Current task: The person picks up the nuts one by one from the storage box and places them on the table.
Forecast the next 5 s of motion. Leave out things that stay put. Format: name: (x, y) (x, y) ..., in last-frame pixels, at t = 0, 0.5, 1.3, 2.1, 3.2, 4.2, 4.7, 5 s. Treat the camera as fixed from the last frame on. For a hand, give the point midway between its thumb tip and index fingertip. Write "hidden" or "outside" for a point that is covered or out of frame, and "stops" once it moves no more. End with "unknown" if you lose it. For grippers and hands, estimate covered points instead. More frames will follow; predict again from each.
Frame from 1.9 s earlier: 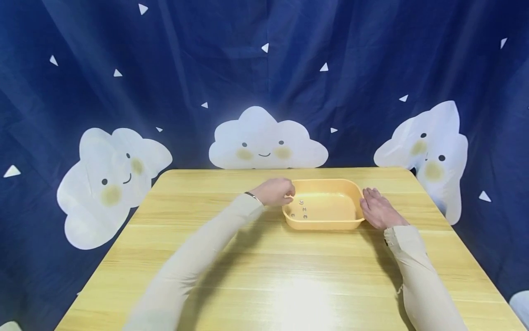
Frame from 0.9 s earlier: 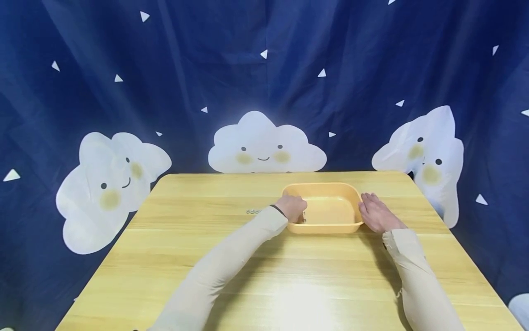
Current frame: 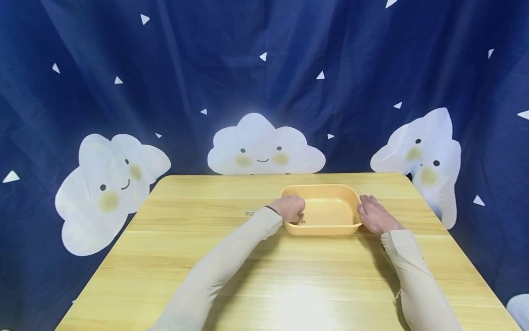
left hand: (296, 214) (297, 214) (285, 207) (275, 203) (254, 208) (244, 208) (243, 213) (243, 214)

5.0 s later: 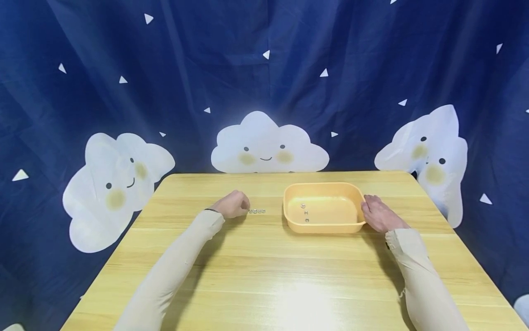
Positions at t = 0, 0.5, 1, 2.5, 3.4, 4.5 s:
left hand: (246, 212) (246, 212) (246, 212) (294, 199) (302, 207) (301, 208)

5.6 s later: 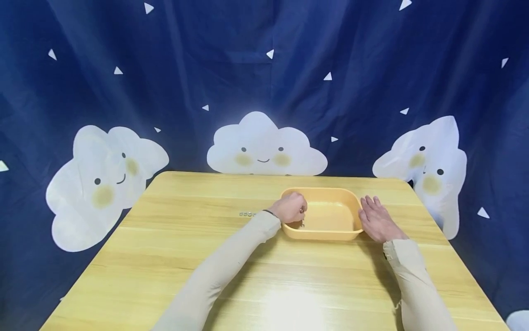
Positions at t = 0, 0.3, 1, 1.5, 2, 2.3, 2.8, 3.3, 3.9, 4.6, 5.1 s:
left hand: (298, 214) (298, 214) (291, 212) (285, 211) (284, 213) (285, 209) (277, 208) (262, 211) (246, 217) (236, 214) (236, 214)

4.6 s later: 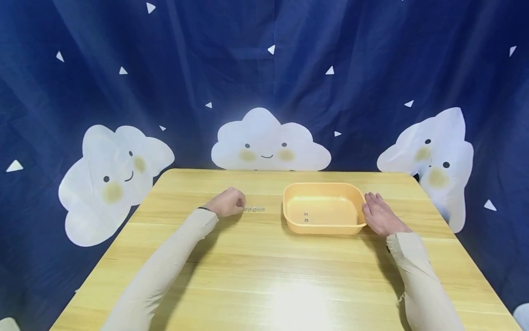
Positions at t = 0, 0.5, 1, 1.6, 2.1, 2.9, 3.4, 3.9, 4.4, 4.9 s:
left hand: (240, 210) (240, 210) (240, 210) (239, 200) (252, 183) (298, 204) (306, 220) (307, 218) stops

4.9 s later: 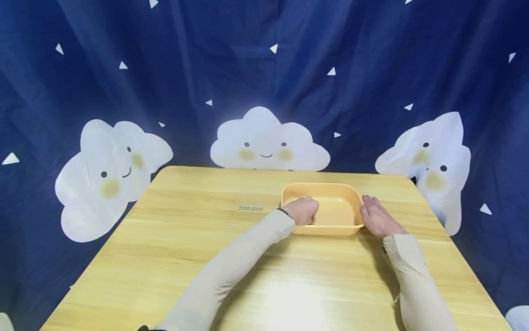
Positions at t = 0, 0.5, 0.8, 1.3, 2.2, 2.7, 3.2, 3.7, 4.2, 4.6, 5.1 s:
left hand: (308, 217) (308, 217) (308, 217) (303, 216) (292, 210) (287, 208) (284, 205) (285, 204) (279, 202) (274, 202) (267, 204)

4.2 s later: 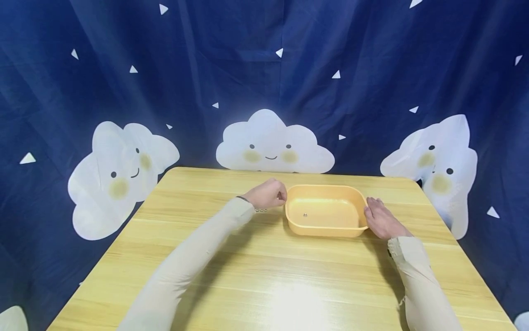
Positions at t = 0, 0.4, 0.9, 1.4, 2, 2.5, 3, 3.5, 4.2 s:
left hand: (284, 203) (279, 203) (272, 205) (269, 209) (269, 208) (277, 193) (298, 207) (304, 214) (304, 217)

